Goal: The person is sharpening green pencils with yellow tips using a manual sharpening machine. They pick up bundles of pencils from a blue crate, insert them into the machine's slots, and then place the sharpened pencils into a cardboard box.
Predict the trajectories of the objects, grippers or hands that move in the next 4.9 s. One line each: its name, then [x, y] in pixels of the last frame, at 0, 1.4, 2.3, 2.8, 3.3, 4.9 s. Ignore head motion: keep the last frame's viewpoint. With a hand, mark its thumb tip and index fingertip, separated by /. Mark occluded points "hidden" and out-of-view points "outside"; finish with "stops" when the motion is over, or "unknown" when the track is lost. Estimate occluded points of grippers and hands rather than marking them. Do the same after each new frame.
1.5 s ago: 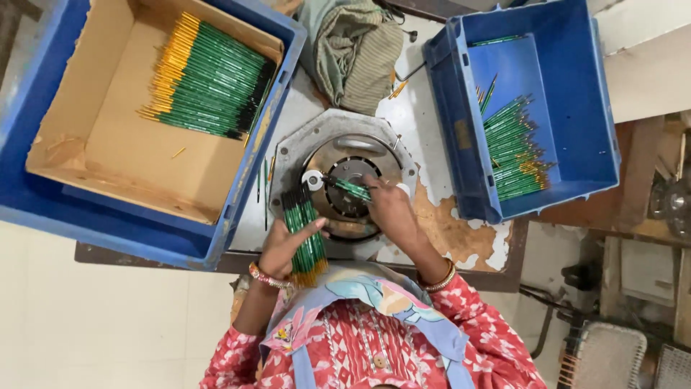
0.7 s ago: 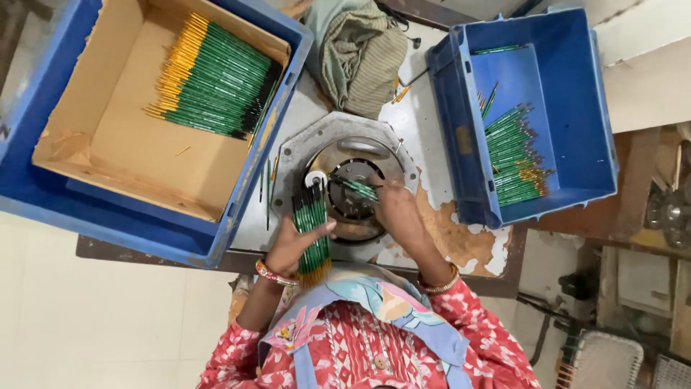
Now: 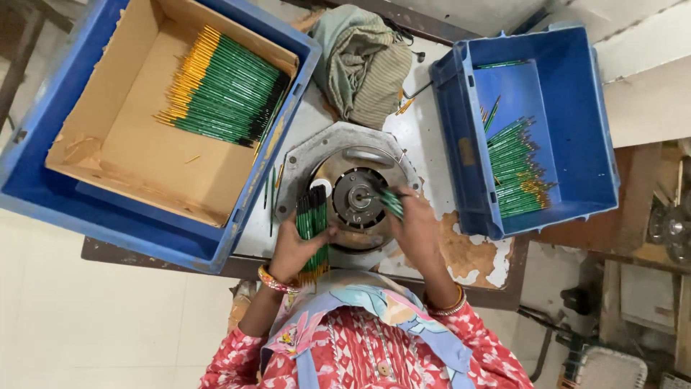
large bundle of green pencils: [312, 232] [321, 239] [324, 239] [305, 257] [307, 243] [318, 251]
small bunch of green pencils: [389, 200] [349, 235] [363, 231] [364, 202] [360, 204] [379, 217]
left hand: [334, 237]/[328, 226] [336, 246]/[337, 232] [343, 253]/[343, 239] [317, 250]/[316, 239] [322, 237]/[321, 230] [341, 258]/[337, 242]
right hand: [378, 205]/[382, 199] [347, 243]/[351, 221] [354, 248]/[366, 238] [373, 214]/[370, 197] [377, 219]/[376, 193] [361, 227]/[358, 227]

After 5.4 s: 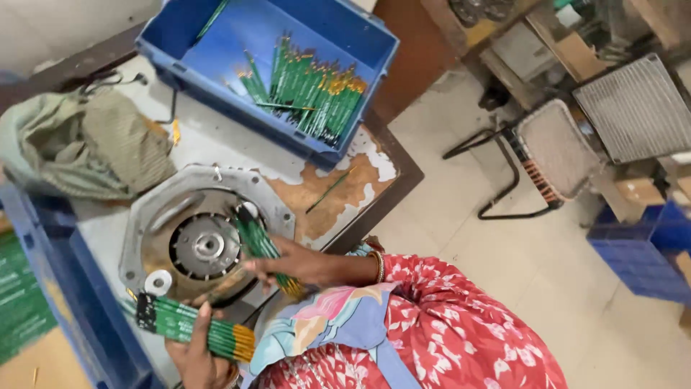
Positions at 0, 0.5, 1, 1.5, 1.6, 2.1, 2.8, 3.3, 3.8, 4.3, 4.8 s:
large bundle of green pencils: [194, 326] [193, 340] [191, 354] outside outside outside outside outside [215, 382] [214, 366] [215, 381]
small bunch of green pencils: [265, 249] [302, 93] hidden hidden hidden hidden hidden hidden hidden hidden hidden
single green pencil: [329, 190] [329, 190] [322, 207] [323, 154] [311, 119] [317, 111] [322, 112] hidden hidden hidden hidden
right hand: [251, 266]/[249, 264] [307, 79]/[303, 77] [319, 224]/[310, 210] [314, 168]/[315, 159] [311, 135]/[313, 129] [310, 125]/[311, 114] [319, 104]/[327, 101] [214, 198]/[207, 191] outside/[143, 385] [222, 305]/[222, 295] [216, 269]/[217, 265]

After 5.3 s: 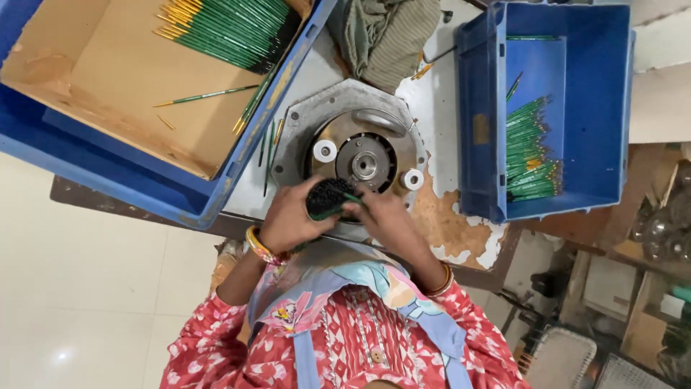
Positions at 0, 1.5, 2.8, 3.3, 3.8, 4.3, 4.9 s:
large bundle of green pencils: [324, 205] [311, 214] [301, 225] [320, 218] [300, 212] [300, 234] [297, 236]
small bunch of green pencils: [352, 199] [360, 196] [366, 163] [366, 202] [439, 192] [372, 174] [366, 173]
left hand: [338, 217]/[331, 186] [334, 216]/[326, 181] [316, 206]/[309, 184] [341, 222]/[342, 189] [321, 202]/[308, 182] [315, 217]/[312, 199] [315, 213]/[312, 201]
right hand: [362, 203]/[364, 190] [373, 191]/[369, 186] [379, 177]/[378, 157] [365, 213]/[367, 197] [406, 203]/[403, 189] [374, 185]/[374, 173] [380, 186]/[380, 169]

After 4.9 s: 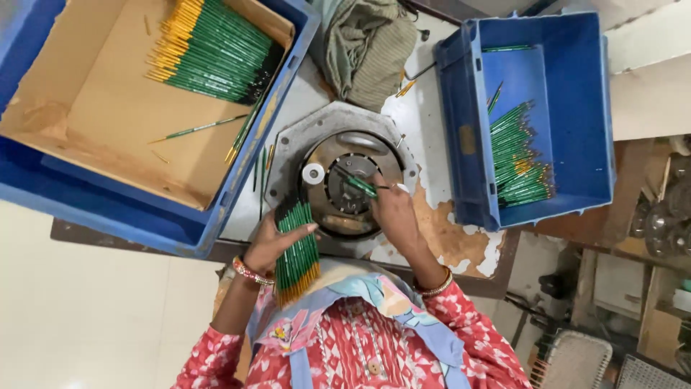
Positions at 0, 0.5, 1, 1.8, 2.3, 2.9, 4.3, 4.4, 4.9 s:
large bundle of green pencils: [295, 249] [309, 222] [301, 232] [304, 238] [300, 248] [309, 230] [304, 228] [319, 215] [294, 246]
small bunch of green pencils: [360, 184] [364, 212] [377, 175] [377, 185] [361, 187] [397, 208] [360, 206] [349, 217] [357, 181]
left hand: [311, 225]/[309, 213] [332, 227]/[326, 196] [320, 217]/[311, 196] [324, 230]/[319, 210] [318, 222]/[314, 208] [332, 229]/[330, 205] [328, 230]/[322, 204] [334, 230]/[331, 202] [307, 230]/[304, 208]
right hand: [374, 195]/[373, 179] [360, 222]/[360, 209] [362, 175]/[360, 167] [370, 188]/[367, 177] [379, 197]/[376, 185] [372, 208]/[375, 196] [359, 210]/[357, 197] [354, 225]/[358, 212] [367, 190]/[364, 170]

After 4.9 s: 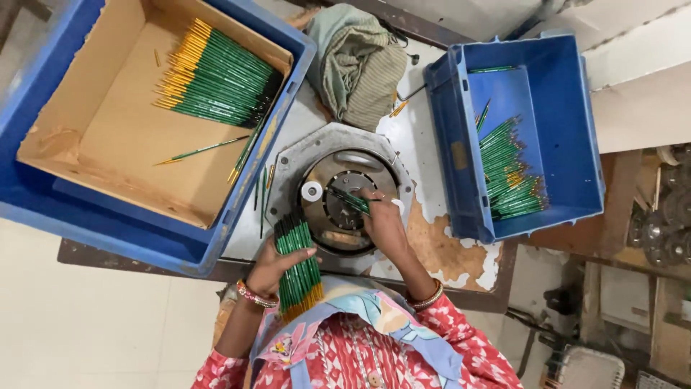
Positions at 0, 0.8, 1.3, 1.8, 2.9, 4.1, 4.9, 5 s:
large bundle of green pencils: [297, 266] [294, 263] [307, 242] [307, 249] [307, 242] [302, 246] [307, 240] [301, 236]
small bunch of green pencils: [354, 201] [356, 198] [370, 189] [358, 221] [355, 184] [355, 188] [380, 212] [371, 183]
left hand: [309, 250]/[305, 229] [307, 248]/[303, 229] [326, 237]/[323, 221] [331, 243]/[326, 222] [325, 232]/[320, 219] [317, 236]/[313, 228] [329, 241]/[325, 219] [322, 233]/[317, 217]
right hand: [365, 209]/[360, 191] [367, 206]/[363, 188] [380, 201]/[384, 187] [349, 222]/[354, 208] [369, 198]/[369, 181] [372, 202]/[371, 186] [361, 219]/[369, 205] [377, 198]/[383, 183]

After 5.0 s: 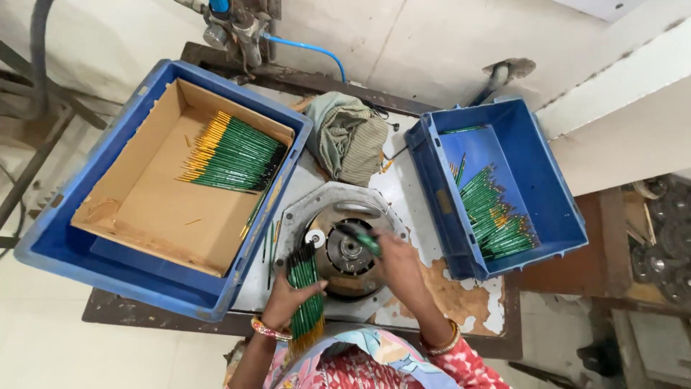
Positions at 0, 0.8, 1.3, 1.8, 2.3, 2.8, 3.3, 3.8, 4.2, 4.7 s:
large bundle of green pencils: [304, 294] [303, 305] [306, 303] [301, 310] [308, 300] [298, 316] [311, 301] [304, 308] [310, 307] [314, 295]
small bunch of green pencils: [365, 240] [372, 250] [361, 261] [354, 250] [358, 277] [350, 255] [361, 250] [359, 271] [354, 251] [342, 284]
left hand: [324, 289]/[319, 276] [323, 292]/[318, 273] [324, 298]/[321, 285] [313, 293]/[314, 287] [330, 300]/[328, 275] [313, 301]/[308, 286] [329, 296]/[327, 284] [323, 299]/[318, 284] [325, 297]/[320, 283] [331, 300]/[328, 277]
right hand: [371, 253]/[375, 239] [366, 261]/[368, 250] [345, 264]/[350, 252] [363, 262]/[361, 240] [351, 286]/[356, 275] [358, 263]/[360, 250] [373, 262]/[372, 245] [344, 274]/[351, 261] [366, 261]/[363, 242] [338, 291]/[347, 279]

